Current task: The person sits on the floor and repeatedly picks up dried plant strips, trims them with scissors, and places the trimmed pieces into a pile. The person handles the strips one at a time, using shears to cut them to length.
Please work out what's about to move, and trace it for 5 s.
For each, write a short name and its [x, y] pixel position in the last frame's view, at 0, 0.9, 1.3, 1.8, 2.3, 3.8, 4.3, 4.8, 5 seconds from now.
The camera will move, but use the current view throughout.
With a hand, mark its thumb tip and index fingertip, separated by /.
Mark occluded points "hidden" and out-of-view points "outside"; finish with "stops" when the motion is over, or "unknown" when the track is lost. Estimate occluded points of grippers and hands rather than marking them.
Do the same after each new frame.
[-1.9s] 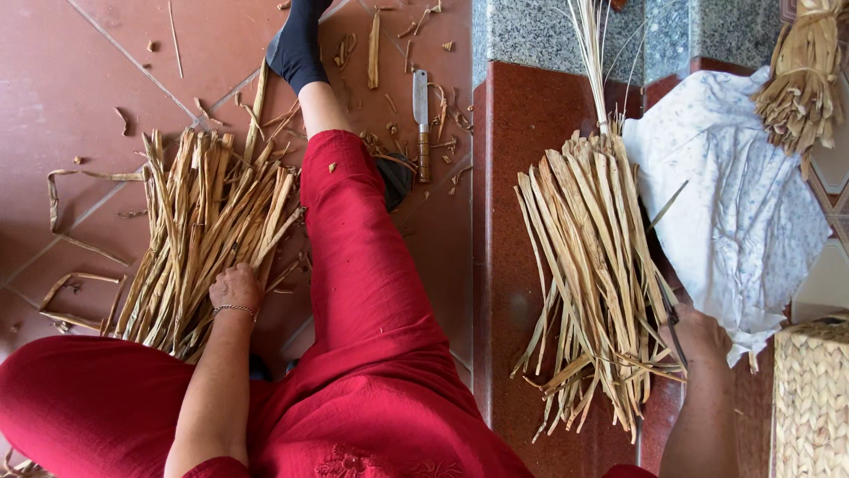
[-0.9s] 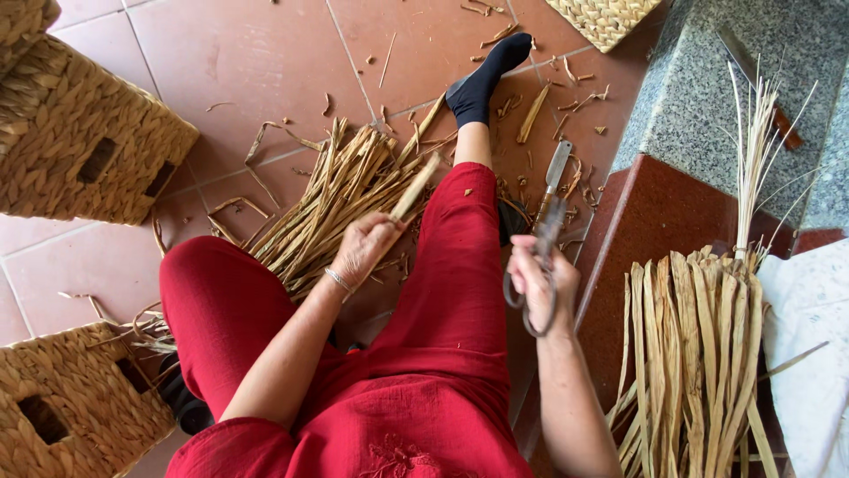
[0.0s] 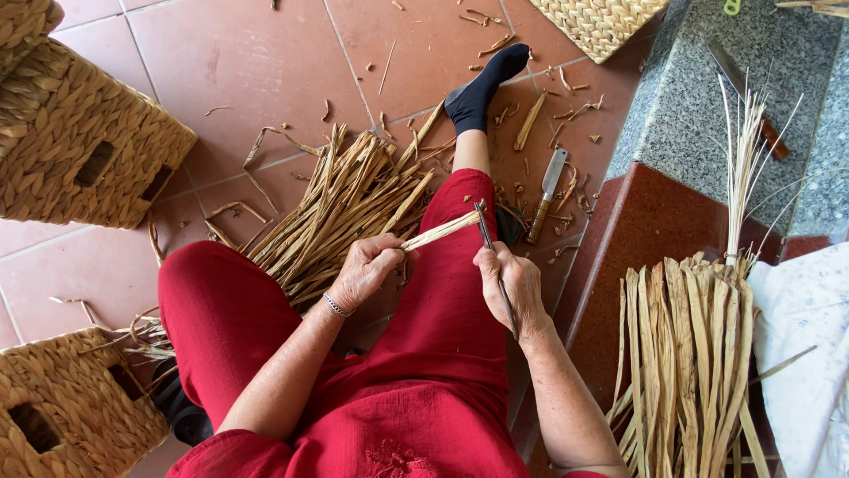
black metal scissors: [495, 259] [471, 284] [492, 272] [491, 269] [536, 239] [725, 268] [596, 265] [494, 290] [499, 283]
dried plant strip: [411, 244] [423, 252] [414, 266] [440, 262] [471, 256] [557, 271] [448, 260] [460, 253] [462, 253]
left hand: [399, 254]/[414, 259] [442, 252]/[444, 247] [429, 255]/[435, 263] [450, 265]/[453, 239] [467, 262]/[467, 280] [401, 311]/[413, 311] [409, 276]/[420, 281] [428, 277]/[431, 280] [426, 272]/[429, 280]
right hand: [485, 248]/[481, 261] [467, 276]/[461, 286] [508, 255]/[464, 278] [469, 258]/[467, 257] [513, 223]/[506, 230] [761, 216]/[748, 222] [571, 242]/[585, 218] [471, 291]/[481, 255] [485, 276]/[484, 262]

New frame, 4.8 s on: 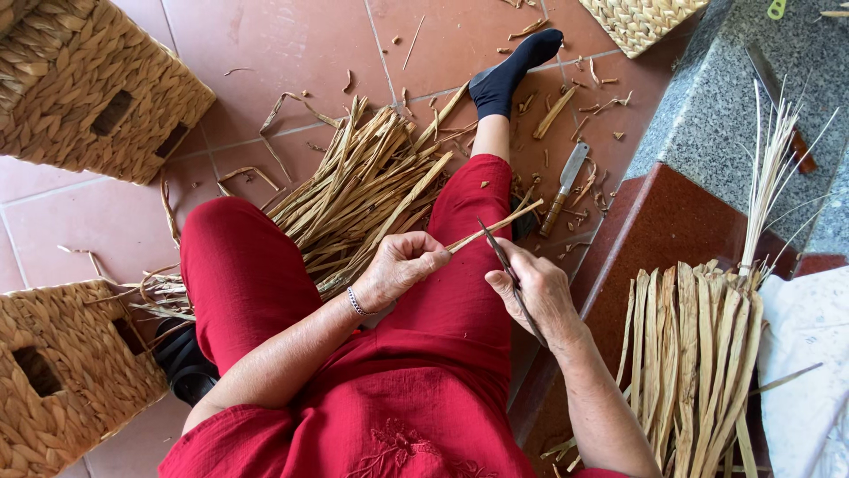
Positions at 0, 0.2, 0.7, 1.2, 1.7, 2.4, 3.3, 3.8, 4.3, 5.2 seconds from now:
black metal scissors: [511, 276] [515, 270] [503, 256] [585, 230] outside [716, 440] [550, 228] [501, 209] [441, 240] [425, 258]
dried plant strip: [478, 235] [480, 235] [459, 271] [537, 257] outside [720, 417] hidden hidden hidden hidden
wide dried plant strip: [411, 197] [411, 197] [411, 197] [411, 197] [411, 197] [413, 218] [440, 215] [396, 248] [350, 232] [339, 241]
left hand: [442, 257]/[445, 261] [440, 251]/[442, 260] [444, 294]/[455, 267] [445, 349]/[459, 329] [383, 234]/[381, 220] [373, 243]/[363, 236] [382, 236]/[390, 237] [424, 249]/[428, 222] [412, 210]/[416, 199] [408, 215]/[416, 213]
right hand: [488, 274]/[500, 238] [503, 260]/[501, 246] [492, 237]/[479, 252] [570, 202]/[568, 205] outside [707, 425]/[713, 427] [535, 215]/[535, 203] [456, 207]/[467, 197] [416, 229]/[434, 202] [410, 244]/[423, 234]

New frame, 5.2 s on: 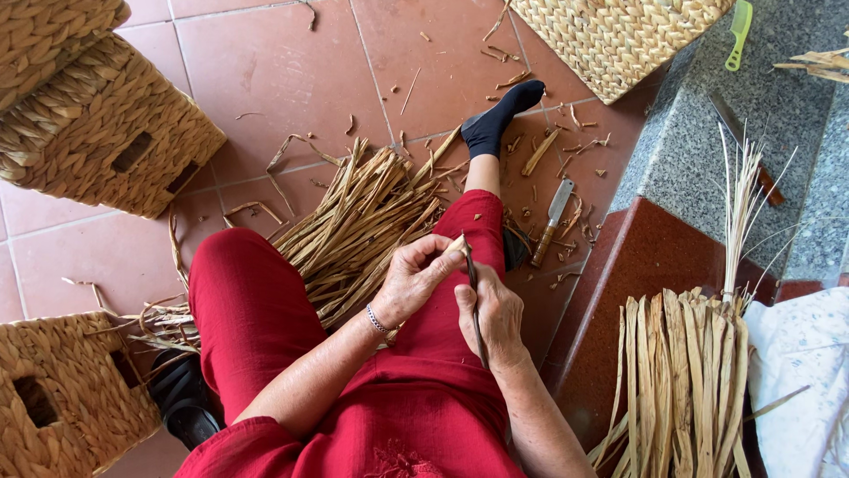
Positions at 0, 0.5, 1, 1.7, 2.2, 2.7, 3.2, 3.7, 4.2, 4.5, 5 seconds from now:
black metal scissors: [474, 295] [494, 281] [504, 274] [636, 244] [701, 270] [703, 288] [559, 282] [468, 305] [488, 300] [471, 302] [459, 267]
wide dried plant strip: [427, 281] [429, 293] [435, 312] [521, 273] [535, 292] [527, 284] [377, 282] [389, 270] [415, 267] [412, 266] [421, 268]
left hand: [456, 257]/[462, 255] [457, 270]/[461, 241] [470, 283]/[469, 295] [446, 314]/[445, 330] [411, 334]/[407, 352] [379, 326]/[384, 338] [380, 301]/[397, 293] [395, 296]/[392, 298] [398, 297]/[398, 295] [390, 293]/[405, 288] [420, 279]/[425, 291]
right hand: [463, 283]/[468, 273] [471, 272]/[469, 270] [486, 261]/[485, 278] [634, 219]/[624, 224] [708, 228]/[696, 248] [737, 232]/[715, 249] [539, 261]/[540, 262] [451, 307]/[450, 273] [474, 287]/[476, 284] [461, 282]/[447, 291] [445, 244]/[438, 252]

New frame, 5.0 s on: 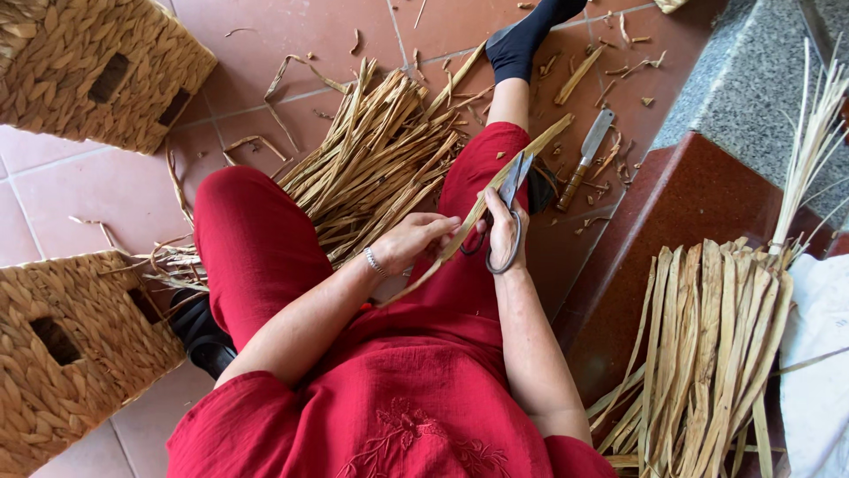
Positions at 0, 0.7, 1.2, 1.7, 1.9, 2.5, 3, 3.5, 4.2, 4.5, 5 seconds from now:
black metal scissors: [505, 210] [493, 189] [492, 199] [548, 191] [690, 250] outside outside [507, 257] [478, 239] [473, 244] [478, 247]
wide dried plant strip: [475, 215] [491, 170] [475, 193] [524, 221] [670, 255] outside [734, 451] hidden hidden hidden hidden
dried plant strip: hidden hidden hidden hidden hidden hidden [329, 186] [415, 239] [416, 232] [417, 238] [424, 240]
left hand: [458, 223]/[462, 235] [428, 247]/[425, 268] [403, 287]/[403, 309] [407, 263]/[401, 273] [385, 210]/[381, 210] [319, 195]/[313, 180] [356, 179]/[355, 167] [418, 240]/[424, 233] [417, 239]/[425, 233] [419, 248]/[422, 237] [420, 244]/[427, 241]
right hand: [491, 182]/[481, 191] [484, 166]/[479, 168] [480, 172]/[477, 173] [534, 159]/[536, 168] [678, 212]/[673, 197] outside [712, 465]/[719, 475] [482, 246]/[489, 229] [441, 233]/[456, 209] [430, 240]/[449, 216] [437, 243]/[453, 218]

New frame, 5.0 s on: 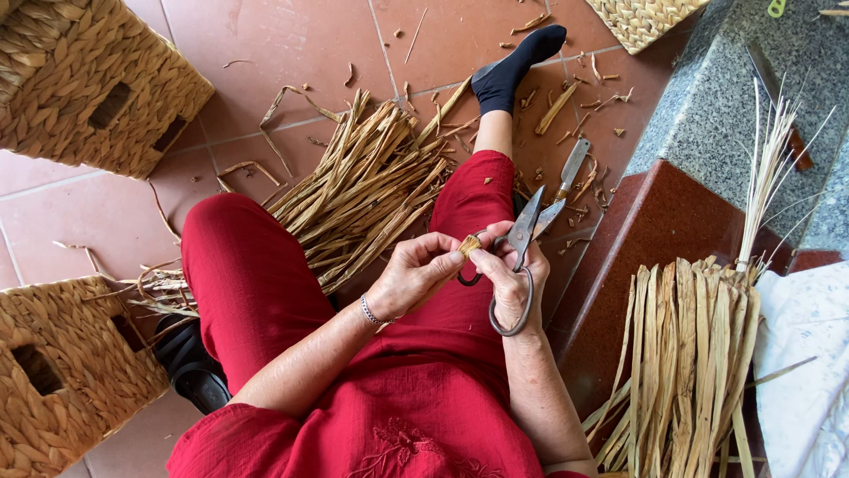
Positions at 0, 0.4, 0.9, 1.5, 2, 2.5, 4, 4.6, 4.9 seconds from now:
black metal scissors: [515, 256] [461, 267] [456, 274] [463, 273] [487, 259] [495, 257] [499, 249] [600, 214] [625, 218]
dried plant strip: [462, 251] [431, 229] [430, 231] [438, 243] [445, 246] [449, 267] [489, 230] [546, 225] [547, 236]
left hand: [456, 256]/[462, 253] [434, 231]/[435, 230] [431, 233]/[434, 236] [442, 245]/[445, 248] [451, 247]/[454, 223] [461, 257]/[460, 273] [458, 261]/[461, 278] [444, 278]/[442, 296] [437, 285]/[434, 303]
right hand: [476, 253]/[490, 230] [446, 253]/[443, 233] [445, 259]/[443, 261] [458, 257]/[448, 267] [461, 246]/[461, 245] [479, 242]/[477, 248] [485, 227]/[484, 237] [590, 188]/[591, 193] [621, 188]/[622, 192]

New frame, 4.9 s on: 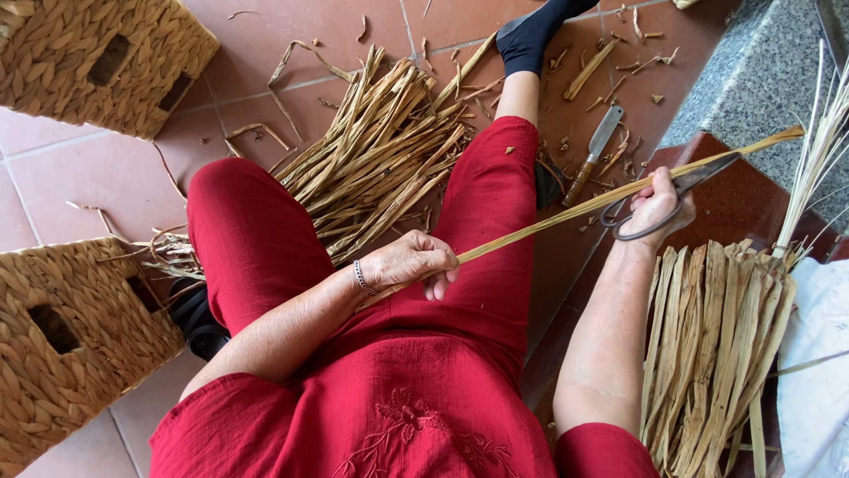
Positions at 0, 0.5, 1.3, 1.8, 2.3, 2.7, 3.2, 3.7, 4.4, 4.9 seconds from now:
black metal scissors: [666, 194] [636, 197] [514, 242] [507, 232] [490, 210] [495, 207] [490, 211] [567, 199] outside [754, 467]
dried plant strip: [577, 211] [482, 201] [483, 180] [462, 178] [482, 190] [487, 189] [476, 200] [507, 217] [782, 442] [745, 413]
left hand: [453, 260]/[449, 279] [427, 218]/[446, 217] [430, 217]/[436, 228] [424, 208]/[437, 208] [450, 235]/[451, 248] [435, 248]/[431, 265] [421, 276]/[422, 293] [395, 267]/[408, 275] [367, 253]/[379, 252] [391, 190]/[392, 189]
right hand: [665, 160]/[666, 164] [629, 160]/[618, 177] [492, 229]/[504, 206] [498, 210]/[482, 220] [477, 183]/[467, 191] [483, 179]/[476, 188] [476, 177]/[472, 184] [553, 164]/[550, 169] outside [731, 439]/[753, 452]

